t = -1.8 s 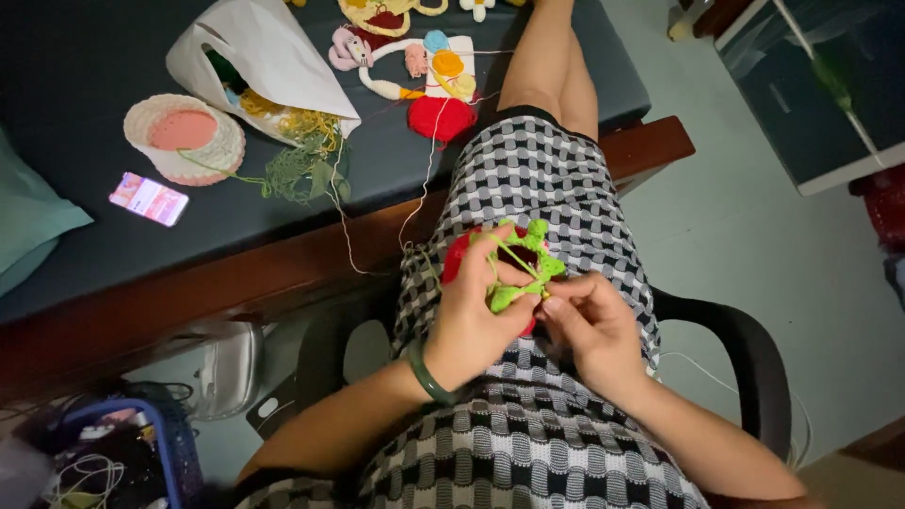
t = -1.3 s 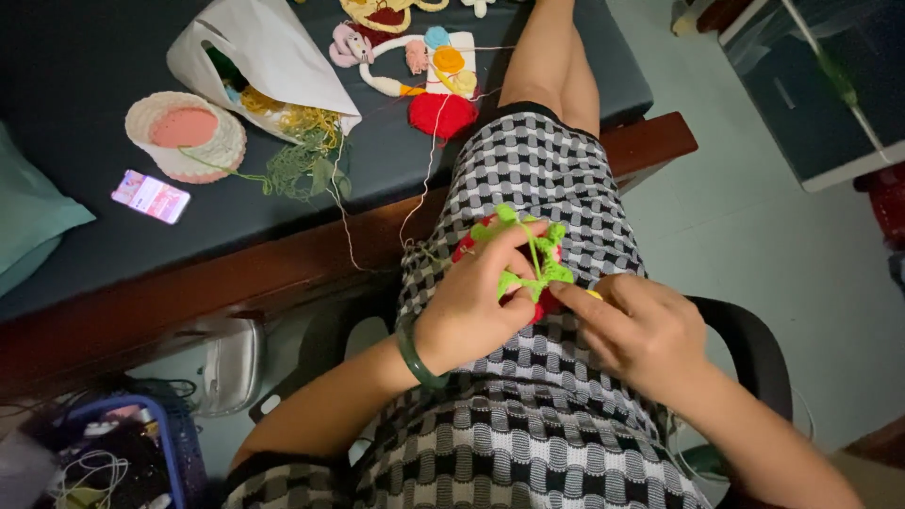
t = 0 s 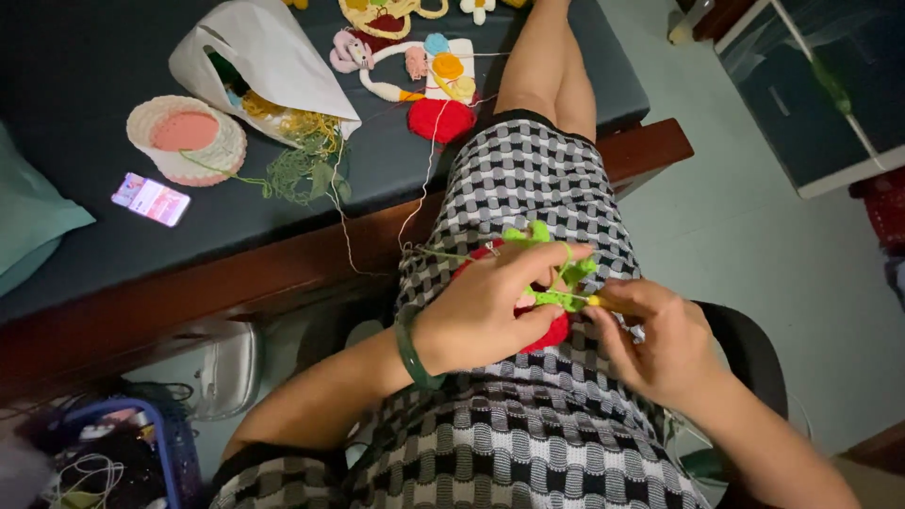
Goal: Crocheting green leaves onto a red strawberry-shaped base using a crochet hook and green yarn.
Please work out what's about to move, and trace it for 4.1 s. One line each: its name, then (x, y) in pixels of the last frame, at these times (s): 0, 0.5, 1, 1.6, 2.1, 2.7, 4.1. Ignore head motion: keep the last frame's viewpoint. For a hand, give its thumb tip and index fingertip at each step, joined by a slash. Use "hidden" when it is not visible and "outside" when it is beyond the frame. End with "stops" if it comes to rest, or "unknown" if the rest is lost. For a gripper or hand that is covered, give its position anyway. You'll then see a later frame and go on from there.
red crochet strawberry with green leaves: (532, 287) (528, 293) (531, 290) (527, 288) (509, 282) (501, 282) (538, 286)
yellow-handled crochet hook: (600, 301) (604, 302) (608, 323) (586, 304) (597, 317) (586, 317) (592, 302)
left hand: (558, 309)/(590, 244) (545, 303)/(585, 257) (542, 321)/(602, 275) (546, 318)/(568, 258) (526, 318)/(562, 277) (530, 316)/(564, 280) (544, 301)/(567, 254)
right hand: (597, 309)/(616, 289) (610, 306)/(618, 293) (616, 329)/(611, 300) (586, 317)/(562, 296) (599, 324)/(556, 314) (587, 326)/(559, 312) (613, 311)/(577, 293)

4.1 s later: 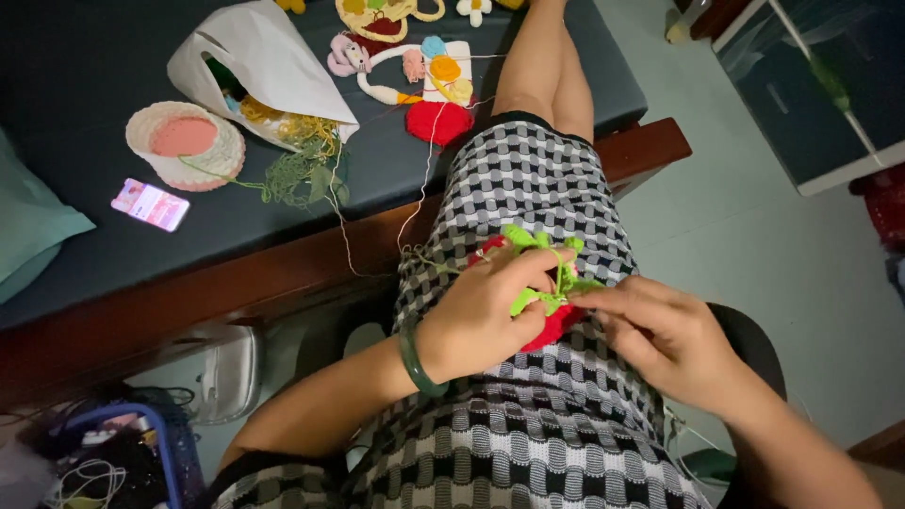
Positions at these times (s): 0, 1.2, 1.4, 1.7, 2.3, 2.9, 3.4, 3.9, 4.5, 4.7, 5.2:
red crochet strawberry with green leaves: (534, 288) (532, 295) (534, 295) (530, 296) (530, 300) (517, 301) (500, 290) (494, 264) stops
yellow-handled crochet hook: (588, 304) (589, 300) (589, 297) (589, 298) (600, 318) (582, 319) (586, 318) (585, 318) (577, 315) (574, 316) (565, 311)
left hand: (541, 303)/(563, 257) (551, 304)/(574, 251) (545, 301)/(573, 242) (543, 304)/(571, 249) (544, 312)/(588, 272) (537, 322)/(568, 272) (531, 306)/(553, 274) (545, 296)/(556, 282) (521, 292)/(546, 270) (520, 294)/(546, 265) (520, 285)/(539, 267)
right hand: (609, 313)/(573, 296) (587, 308)/(586, 301) (598, 308)/(596, 304) (607, 302)/(599, 307) (622, 329)/(603, 318) (589, 325)/(562, 311) (577, 331)/(557, 312) (583, 331)/(557, 312) (573, 331)/(550, 307) (573, 330)/(549, 309) (568, 330)/(542, 304)

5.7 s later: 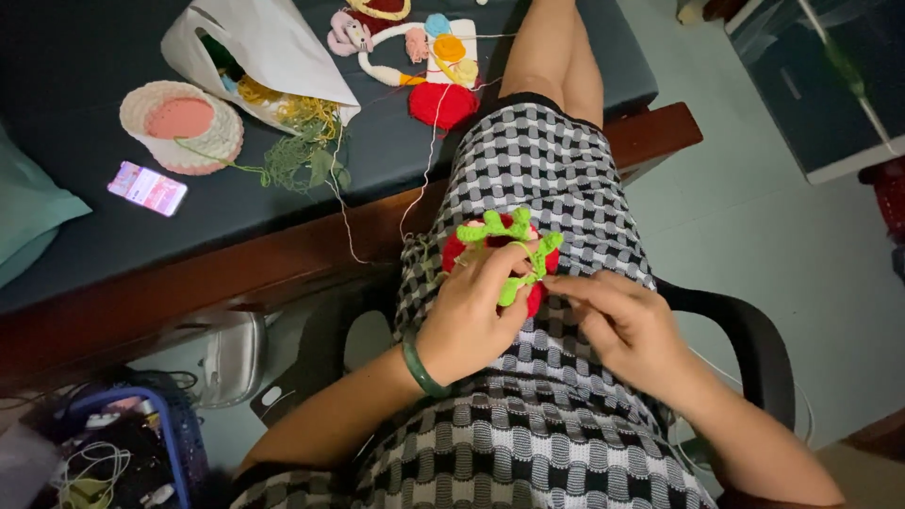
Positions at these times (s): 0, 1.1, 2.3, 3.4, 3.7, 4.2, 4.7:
red crochet strawberry with green leaves: (502, 260) (499, 260) (502, 261) (519, 269) (524, 272) (535, 273) (540, 267)
yellow-handled crochet hook: (563, 291) (571, 301) (572, 301) (577, 291) (604, 299) (602, 297) (593, 280)
left hand: (522, 288)/(534, 245) (516, 288)/(547, 266) (525, 289)/(544, 273) (533, 300)/(525, 227) (538, 305)/(549, 245) (551, 295)/(576, 233) (583, 290)/(586, 251)
right hand: (585, 301)/(552, 284) (587, 315)/(552, 302) (580, 314)/(555, 310) (574, 302)/(558, 287) (610, 310)/(580, 298) (606, 310)/(583, 284) (593, 285)/(597, 267)

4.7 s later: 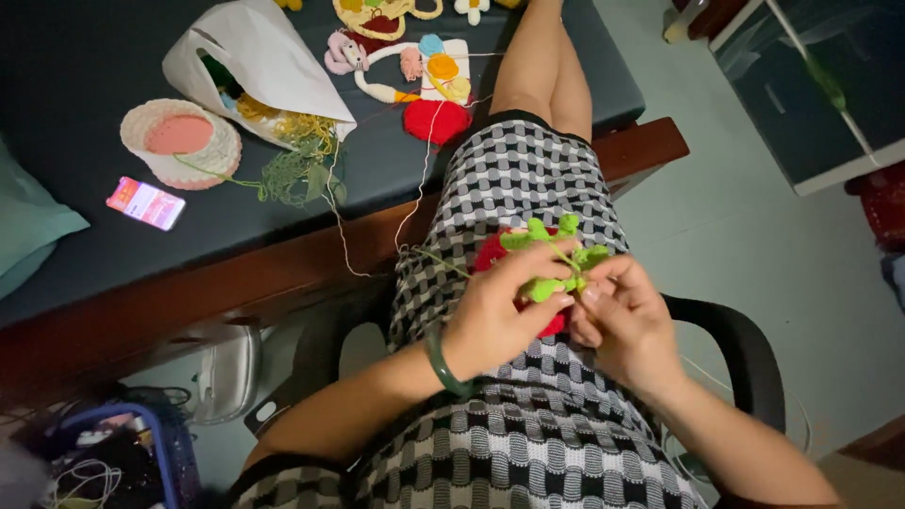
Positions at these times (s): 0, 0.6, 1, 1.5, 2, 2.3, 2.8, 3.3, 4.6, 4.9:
red crochet strawberry with green leaves: (534, 274) (539, 285) (536, 290) (530, 291) (528, 290) (531, 291) (512, 263) (512, 269) (516, 281) (519, 282)
yellow-handled crochet hook: (585, 287) (597, 298) (586, 293) (598, 314) (583, 299) (583, 300) (588, 307) (583, 308) (565, 289) (562, 285)
left hand: (575, 296)/(578, 258) (558, 294)/(584, 227) (539, 294)/(582, 234) (547, 318)/(595, 273) (533, 305)/(568, 250) (531, 301)/(587, 243) (526, 300)/(566, 276) (530, 299)/(561, 271) (523, 299)/(519, 223) (523, 294)/(524, 219)
right hand: (586, 292)/(589, 275) (592, 307)/(610, 276) (599, 300)/(591, 295) (616, 322)/(609, 327) (593, 308)/(562, 289) (594, 306)/(559, 292) (608, 326)/(566, 303) (597, 328)/(559, 305) (580, 303)/(546, 285) (570, 298)/(544, 273)

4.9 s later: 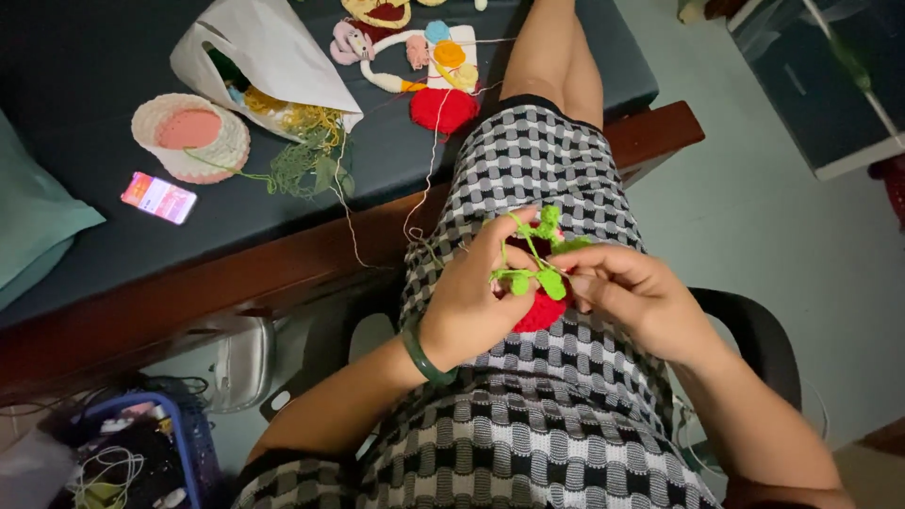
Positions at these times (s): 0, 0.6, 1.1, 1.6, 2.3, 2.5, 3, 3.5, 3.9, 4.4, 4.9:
red crochet strawberry with green leaves: (527, 273) (529, 268) (513, 259) (511, 260) (512, 262) (512, 261) (513, 263) (513, 268) (532, 273) (535, 264) (533, 285)
yellow-handled crochet hook: (571, 276) (580, 281) (584, 284) (593, 289) (585, 292) (583, 291) (582, 292) (568, 291) (572, 278) (562, 279) (586, 282)
left hand: (532, 285)/(532, 209) (531, 285)/(538, 212) (524, 282)/(554, 247) (530, 286)/(559, 250) (526, 292)/(558, 258) (527, 290)/(555, 260) (524, 291)/(555, 261) (518, 285)/(520, 228) (536, 288)/(524, 203) (546, 281)/(526, 210) (536, 290)/(525, 198)
right hand: (580, 289)/(554, 264) (604, 295)/(559, 277) (607, 304)/(567, 289) (596, 305)/(570, 294) (604, 308)/(567, 302) (598, 312)/(569, 309) (593, 315)/(570, 315) (597, 307)/(554, 290) (582, 291)/(556, 273) (567, 281)/(561, 266) (582, 283)/(586, 265)

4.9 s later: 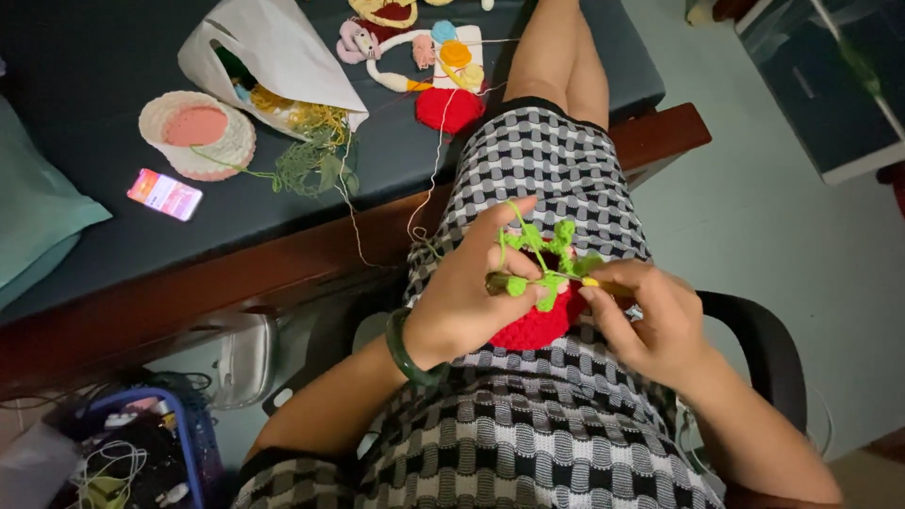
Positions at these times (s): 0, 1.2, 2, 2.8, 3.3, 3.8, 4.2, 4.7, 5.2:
red crochet strawberry with green leaves: (537, 286) (546, 294) (523, 281) (530, 280) (533, 281) (533, 280) (531, 280) (540, 279) (515, 253)
yellow-handled crochet hook: (591, 283) (611, 299) hidden (590, 276) (588, 287) (575, 287) (573, 282) (567, 271) hidden
left hand: (541, 291)/(530, 199) (539, 299)/(557, 225) (508, 294)/(517, 269) (528, 274)/(526, 225) (520, 284)/(524, 234) (516, 280)/(513, 238) (520, 283)/(516, 232) (544, 277)/(541, 210) (542, 259)/(552, 200)
right hand: (587, 284)/(591, 267) (602, 307)/(596, 274) (558, 310)/(534, 296) (595, 288)/(563, 278) (587, 301)/(563, 296) (573, 301)/(548, 293) (589, 303)/(553, 287) (591, 283)/(557, 263) (581, 295)/(550, 262)

